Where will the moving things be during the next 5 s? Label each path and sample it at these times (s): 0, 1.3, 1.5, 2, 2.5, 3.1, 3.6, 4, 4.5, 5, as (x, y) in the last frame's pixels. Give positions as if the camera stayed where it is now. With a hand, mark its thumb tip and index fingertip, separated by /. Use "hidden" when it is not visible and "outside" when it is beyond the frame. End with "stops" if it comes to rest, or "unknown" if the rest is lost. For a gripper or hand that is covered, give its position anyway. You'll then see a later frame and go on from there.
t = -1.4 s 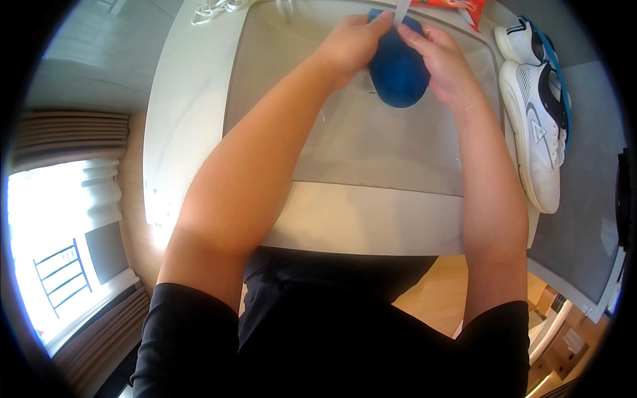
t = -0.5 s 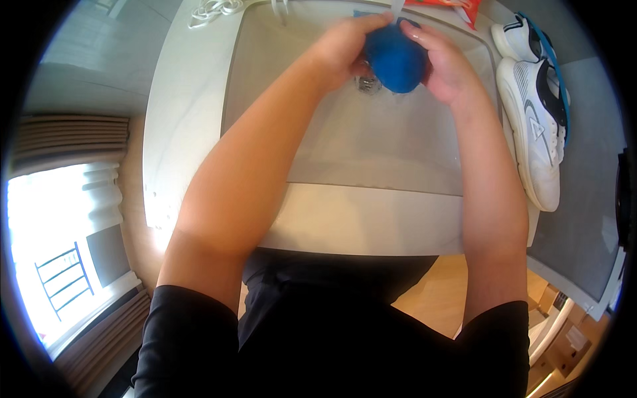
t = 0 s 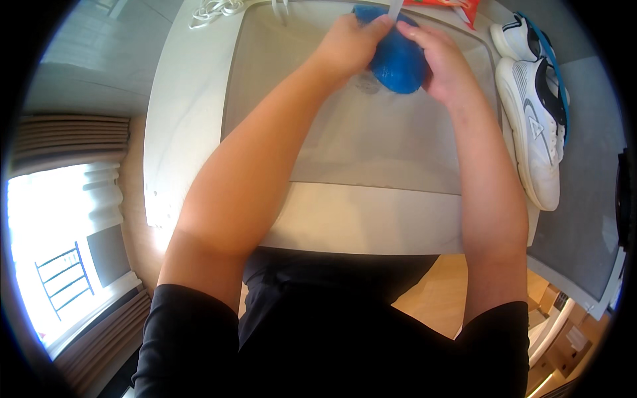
blue insole with black top: (396, 50) (396, 41) (394, 41) (393, 42) (387, 41) (391, 41) (390, 37) (389, 39) (397, 41) (393, 37)
left hand: (389, 17)/(382, 31) (388, 20)/(391, 23) (384, 19)/(387, 21) (383, 19)/(383, 20) (379, 16)/(383, 19) (381, 22)/(379, 21) (380, 17)/(372, 16) (379, 11)/(386, 25) (396, 22)/(396, 33) (393, 12)/(399, 27)
right hand: (402, 22)/(394, 27) (411, 26)/(401, 24) (413, 29)/(401, 23) (404, 27)/(394, 28) (409, 30)/(394, 25) (413, 19)/(397, 22) (413, 15)/(395, 21) (398, 23)/(384, 34) (411, 16)/(393, 22) (404, 16)/(392, 21)

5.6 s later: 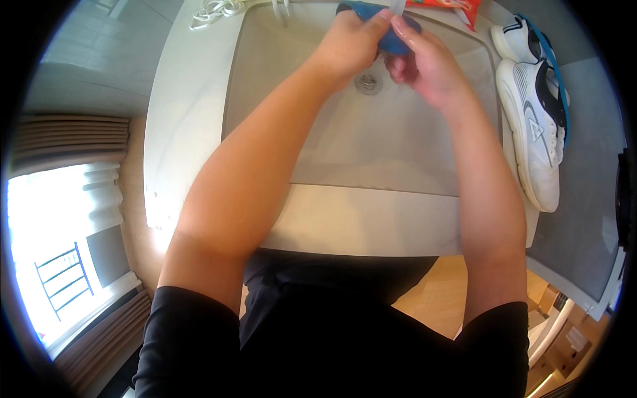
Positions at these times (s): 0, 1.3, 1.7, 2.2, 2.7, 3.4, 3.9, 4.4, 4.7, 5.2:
blue insole with black top: (385, 28) (379, 14) (377, 16) (386, 33) (395, 41) (394, 36) (410, 37) (384, 23) (398, 21) (402, 34)
left hand: (391, 13)/(402, 35) (400, 15)/(405, 44) (396, 14)/(403, 39) (386, 30)/(396, 31) (383, 31)/(384, 34) (396, 44)/(389, 38) (396, 37)/(386, 42) (352, 9)/(360, 2) (333, 1)/outside (323, 6)/outside
right hand: (399, 18)/(393, 39) (407, 11)/(397, 36) (406, 16)/(402, 41) (413, 39)/(420, 52) outside (411, 36)/(408, 34) (436, 31)/(430, 26) (423, 36)/(408, 41) (444, 29)/(407, 39) (475, 62)/(460, 42)

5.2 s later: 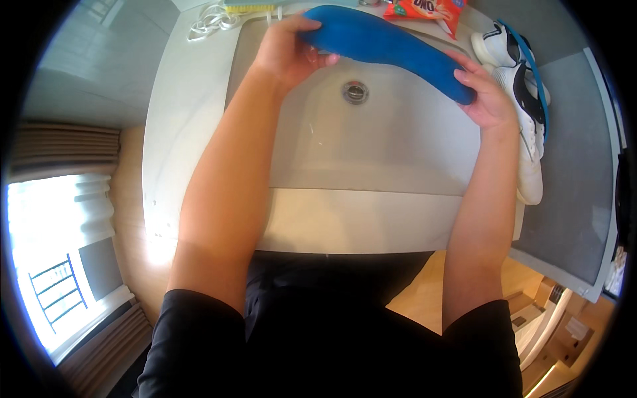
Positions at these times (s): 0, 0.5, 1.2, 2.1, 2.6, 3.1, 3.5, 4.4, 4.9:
blue insole with black top: (390, 46) (389, 58) (387, 53) (410, 53) (415, 57) (410, 54) (411, 62) (407, 49) (408, 66)
left hand: (319, 21)/(329, 14) (371, 37)/(360, 32) (362, 37)/(354, 41) (395, 53)/(394, 24) (411, 58)/(386, 47) (406, 58)/(400, 57) (404, 68)/(394, 58) (401, 53)/(397, 48) (405, 74)/(390, 74)
right hand: (458, 69)/(444, 51) (427, 53)/(413, 46) (416, 50)/(405, 48) (411, 51)/(398, 44) (421, 49)/(401, 42) (460, 34)/(404, 27) (453, 35)/(395, 42) (449, 35)/(405, 25) (444, 31)/(398, 34)

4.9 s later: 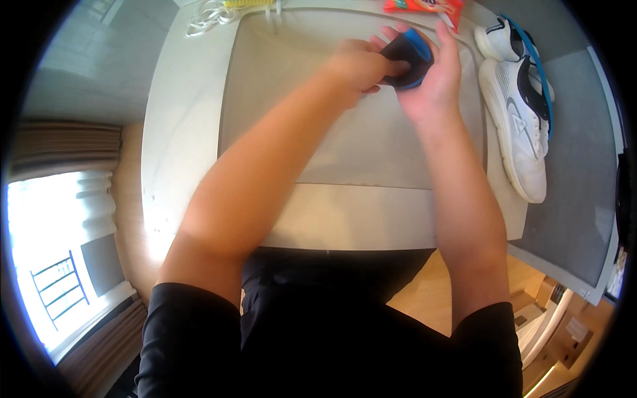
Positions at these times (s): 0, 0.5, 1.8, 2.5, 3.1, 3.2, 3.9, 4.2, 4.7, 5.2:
blue insole with black top: (408, 59) (412, 60) hidden hidden (413, 66) (418, 57) (419, 51) (403, 44) (418, 81) hidden
left hand: (406, 67)/(391, 67) (408, 69)/(366, 55) (452, 41)/(447, 36) (407, 21)/(413, 26) (408, 21)/(418, 39) (412, 29)/(425, 44) (423, 53)/(434, 48) (416, 48)/(426, 48) (413, 27)/(421, 20) (443, 8)/(446, 18)
right hand: (445, 23)/(398, 27) (435, 18)/(414, 41) (385, 17)/(386, 29) (378, 19)/(378, 35) outside/(418, 15) outside/(425, 18) (427, 23)/(421, 11) (442, 6)/(410, 10) (439, 0)/(406, 32) (386, 1)/(385, 5)

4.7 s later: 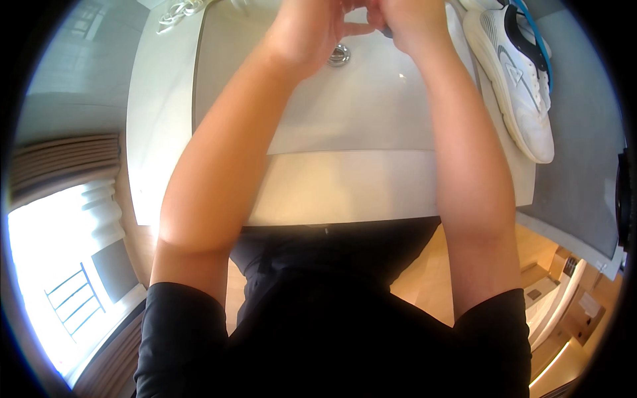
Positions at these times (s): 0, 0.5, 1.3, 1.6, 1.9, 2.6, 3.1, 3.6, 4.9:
blue insole with black top: (386, 31) hidden hidden hidden hidden (385, 23) (387, 73) (393, 45) (115, 258)

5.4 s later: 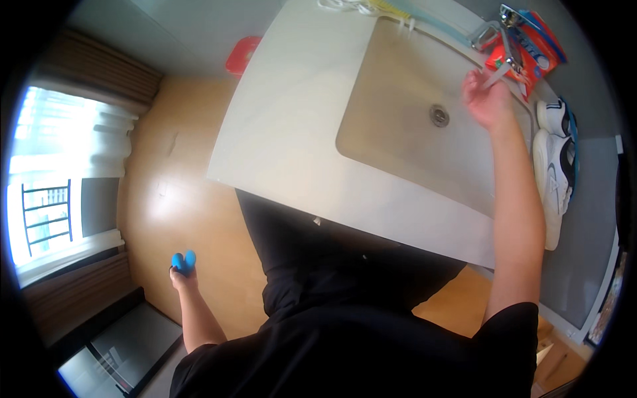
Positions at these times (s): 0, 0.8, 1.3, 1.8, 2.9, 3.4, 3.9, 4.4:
blue insole with black top: (183, 263) (189, 257) (190, 254) (195, 256) (210, 253) (203, 232) (204, 234) (203, 237)
chrome faucet lever: (514, 17) (514, 17) (514, 17) (520, 29) (513, 45) stops
left hand: (172, 263)/(176, 257) (176, 256)/(181, 249) (179, 253)/(183, 249) (184, 254)/(187, 251) (200, 253)/(199, 252) (196, 233)/(193, 225) stops
right hand: (483, 72)/(476, 72) (467, 117)/(466, 119) (484, 97)/(490, 106) (528, 60)/(540, 38) (539, 122)/(542, 94) (503, 113)/(504, 87) (496, 70)/(503, 83) (546, 138)/(518, 76)

